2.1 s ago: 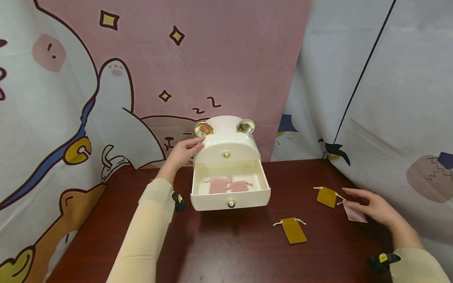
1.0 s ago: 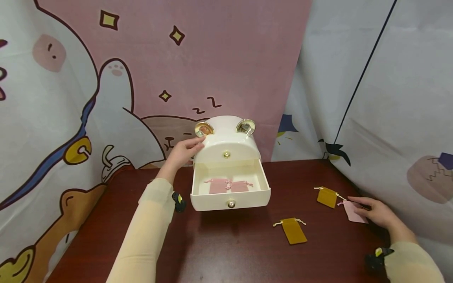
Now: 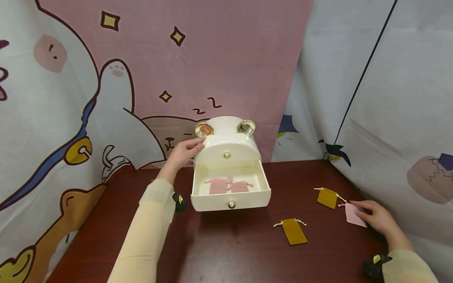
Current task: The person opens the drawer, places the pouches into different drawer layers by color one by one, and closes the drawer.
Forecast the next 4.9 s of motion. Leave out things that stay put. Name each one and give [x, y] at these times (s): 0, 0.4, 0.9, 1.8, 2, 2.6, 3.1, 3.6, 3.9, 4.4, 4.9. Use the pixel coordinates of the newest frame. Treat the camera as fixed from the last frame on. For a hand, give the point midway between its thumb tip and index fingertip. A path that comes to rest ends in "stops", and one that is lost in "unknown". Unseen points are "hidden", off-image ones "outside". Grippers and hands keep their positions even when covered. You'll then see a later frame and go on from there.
pink drawstring pouch: [355, 215] [354, 216] [354, 218] [323, 203] [314, 200] [292, 179] [275, 165] [252, 167] [242, 173] [231, 181] [229, 186]
right hand: [359, 207] [359, 208] [359, 208] [330, 193] [321, 188] [300, 168] [281, 154] [256, 155] [246, 160] [235, 164] [238, 170]

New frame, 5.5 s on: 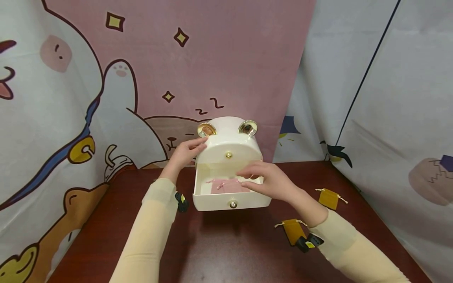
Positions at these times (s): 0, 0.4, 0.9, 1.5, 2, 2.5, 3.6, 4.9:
cream rectangular drawer with gold knob: [232, 193] [232, 193] [232, 193] [233, 192] [232, 188] [230, 177] [229, 170] [229, 170]
right hand: [244, 182] [247, 193] [244, 205] [239, 207] [238, 200] [236, 185] [235, 173] [233, 188]

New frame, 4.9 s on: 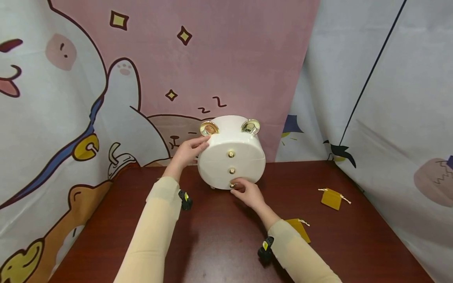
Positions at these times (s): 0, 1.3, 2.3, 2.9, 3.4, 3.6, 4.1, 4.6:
cream curved drawer with gold knob: [231, 184] [231, 186] [233, 199] [234, 204] stops
right hand: [235, 187] [235, 190] [236, 214] [238, 221] [245, 219] [251, 215] [272, 209] [287, 212]

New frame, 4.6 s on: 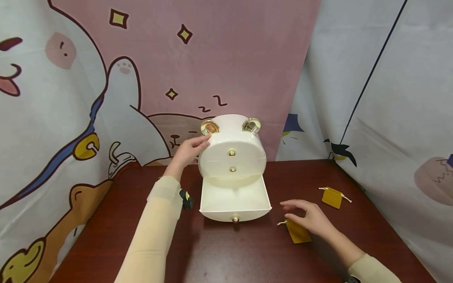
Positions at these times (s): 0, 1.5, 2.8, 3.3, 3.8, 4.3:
mustard yellow drawstring pouch: [298, 232] [298, 230] [281, 192] [254, 189] [233, 187] [230, 201]
right hand: [288, 211] [294, 222] [283, 182] [256, 178] [235, 177] [232, 179]

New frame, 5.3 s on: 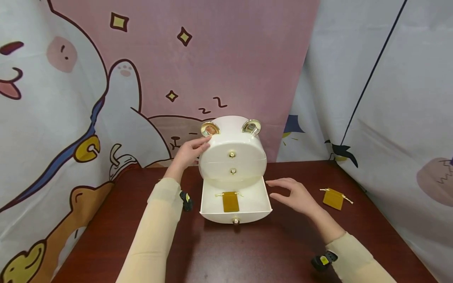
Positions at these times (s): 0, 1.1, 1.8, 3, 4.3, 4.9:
mustard yellow drawstring pouch: [333, 200] [333, 200] [333, 200] [334, 200] [308, 199] [284, 191]
right hand: [274, 190] [328, 184] [338, 189] [342, 194] [317, 188] [292, 179]

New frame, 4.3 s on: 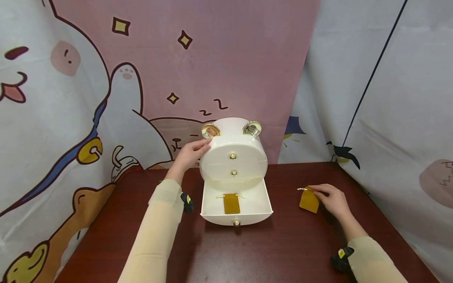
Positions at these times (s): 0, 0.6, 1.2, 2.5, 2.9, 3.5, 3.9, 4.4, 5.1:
mustard yellow drawstring pouch: [309, 200] [284, 192] [263, 190] [244, 205] stops
right hand: [318, 190] [292, 181] [269, 179] [255, 189] [252, 202] [247, 222] [244, 227] [240, 226] [242, 213]

